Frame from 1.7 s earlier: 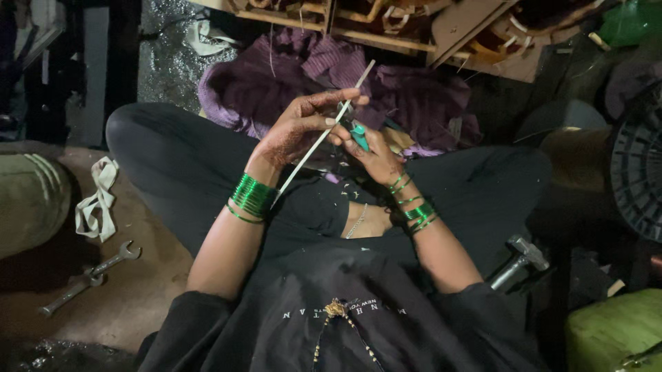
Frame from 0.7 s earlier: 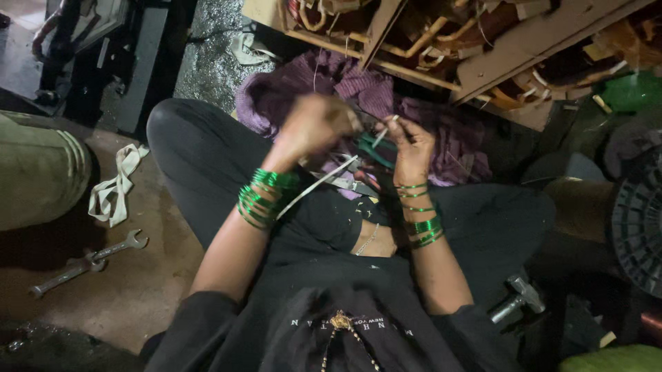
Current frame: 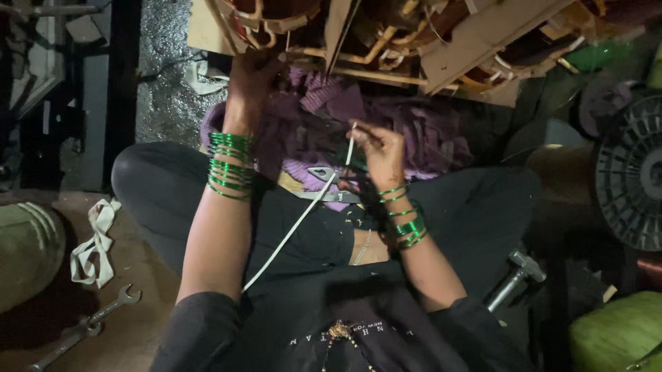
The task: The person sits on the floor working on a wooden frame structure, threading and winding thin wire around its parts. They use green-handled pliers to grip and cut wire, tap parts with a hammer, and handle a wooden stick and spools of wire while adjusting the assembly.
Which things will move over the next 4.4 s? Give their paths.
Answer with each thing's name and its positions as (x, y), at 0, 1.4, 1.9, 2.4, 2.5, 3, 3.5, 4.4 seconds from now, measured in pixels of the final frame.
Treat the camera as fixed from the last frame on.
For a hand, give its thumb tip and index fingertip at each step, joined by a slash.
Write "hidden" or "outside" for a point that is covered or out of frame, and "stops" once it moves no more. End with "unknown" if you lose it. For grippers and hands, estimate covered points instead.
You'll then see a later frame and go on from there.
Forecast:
short white sleeve piece: (351, 147) (301, 130) (296, 99) (291, 67) (290, 71) (292, 40) stops
thin wire lead: (287, 41) (292, 54) (285, 45) (289, 41) (290, 40) (300, 53) (310, 66) (312, 59)
left hand: (282, 55)/(284, 59) (289, 63)/(292, 56) (276, 73)/(284, 68) (287, 46)/(281, 33) (289, 51)/(294, 56) (299, 46)/(291, 46) (299, 37)/(299, 52) (305, 56)/(303, 51)
right hand: (354, 133)/(352, 123) (297, 115)/(302, 101) (283, 71)/(288, 63) (293, 98)/(300, 88) (295, 89)/(299, 79) (303, 84)/(300, 77) (323, 76)/(324, 87) (327, 69)/(327, 58)

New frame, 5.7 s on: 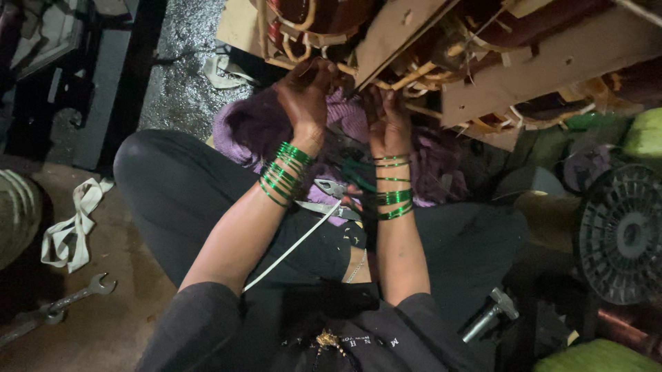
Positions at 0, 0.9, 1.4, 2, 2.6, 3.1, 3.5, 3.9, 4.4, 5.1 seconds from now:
thin wire lead: (350, 91) (339, 71) (336, 72) (331, 75) (329, 70) (334, 69) (329, 67) (333, 66) (334, 67) (329, 66)
left hand: (326, 66)/(327, 65) (320, 58)/(317, 59) (328, 73)/(320, 65) (342, 73)/(328, 47) (326, 47)/(329, 60) (330, 73)/(322, 69) (333, 85)/(331, 80) (330, 75)/(329, 66) (328, 65)/(332, 64) (325, 71)/(331, 65)
right hand: (393, 99)/(391, 81) (384, 80)/(376, 77) (381, 77)/(372, 79) (384, 79)/(379, 69) (382, 84)/(378, 75) (382, 83)/(382, 73) stops

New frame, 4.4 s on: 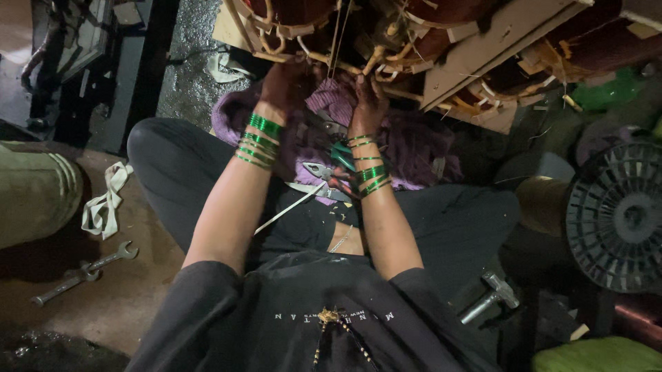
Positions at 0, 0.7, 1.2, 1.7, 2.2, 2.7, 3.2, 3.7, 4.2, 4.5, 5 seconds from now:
left hand: (309, 56)/(314, 55) (310, 63)/(316, 57) (305, 61)/(317, 55) (298, 59)/(291, 57) (306, 60)/(298, 55) (313, 69)/(310, 55) (321, 70)/(320, 65) (315, 60)/(306, 50) (312, 63)/(306, 60) (310, 49)/(313, 48) (308, 68)/(304, 58)

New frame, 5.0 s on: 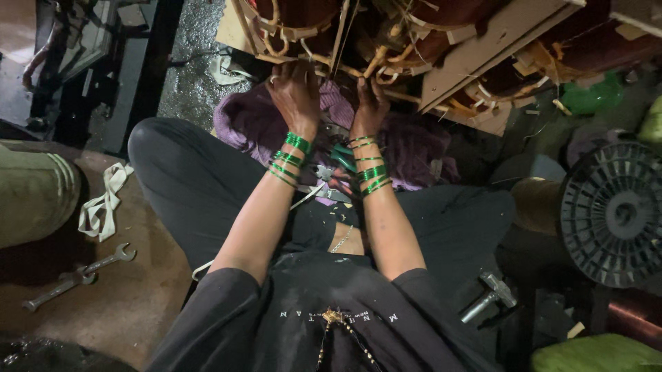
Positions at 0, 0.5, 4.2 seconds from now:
green-handled pliers: (341, 156) (341, 156) (388, 151)
right hand: (363, 72)/(364, 63) (363, 74)/(365, 62) (369, 154)/(378, 146)

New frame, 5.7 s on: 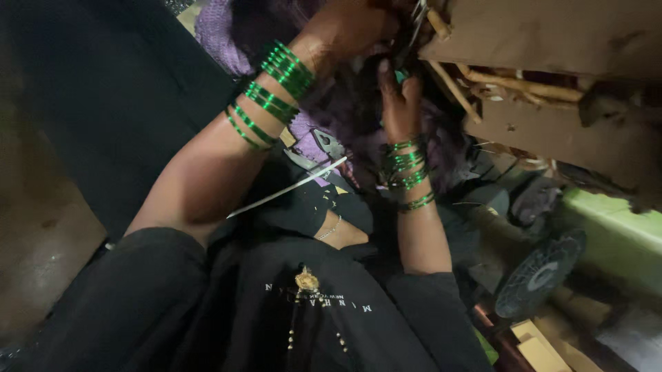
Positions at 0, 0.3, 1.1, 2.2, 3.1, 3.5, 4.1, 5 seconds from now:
green-handled pliers: (404, 60) (417, 50) (420, 42) (415, 47) (406, 80) (417, 72) (420, 85) (405, 73)
left hand: (387, 32)/(394, 25) (412, 7)/outside outside outside outside outside (436, 3)/(418, 15) (435, 3)/(412, 11)
right hand: (385, 71)/(386, 82) (399, 58)/(399, 66) (403, 49)/(403, 55) (400, 59)/(407, 41) (398, 93)/(406, 97) (408, 81)/(413, 73) (439, 83)/(400, 98) (390, 90)/(423, 71)

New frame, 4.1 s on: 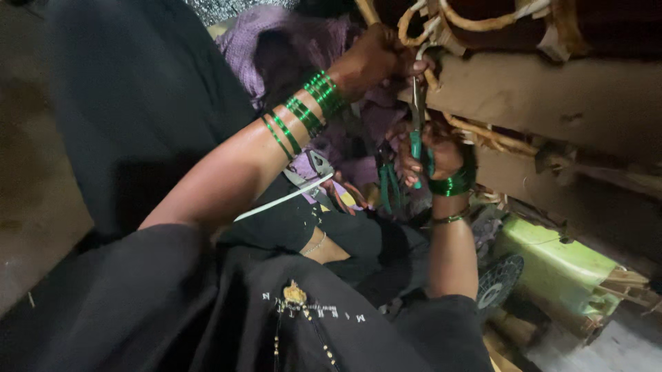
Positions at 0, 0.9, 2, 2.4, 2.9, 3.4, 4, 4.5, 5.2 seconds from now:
green-handled pliers: (417, 129) (394, 115) (393, 123) (399, 119) (360, 160) (375, 178) (399, 205) stops
thin wire lead: (417, 74) (415, 75) (418, 64) (419, 59) hidden hidden hidden hidden hidden
left hand: (425, 65)/(410, 71) (425, 64)/(406, 67) (414, 46)/(421, 44) (422, 47)/(423, 46) (386, 56)/(392, 44) (397, 60)/(415, 64) (389, 41)/(393, 36) (415, 123)/(403, 113) (413, 208)/(412, 205)
right hand: (425, 128)/(392, 136) (375, 125)/(405, 114) (375, 133)/(377, 129) (386, 112)/(380, 121) (363, 141)/(388, 125) (437, 104)/(451, 97) (436, 103)/(445, 97) unknown

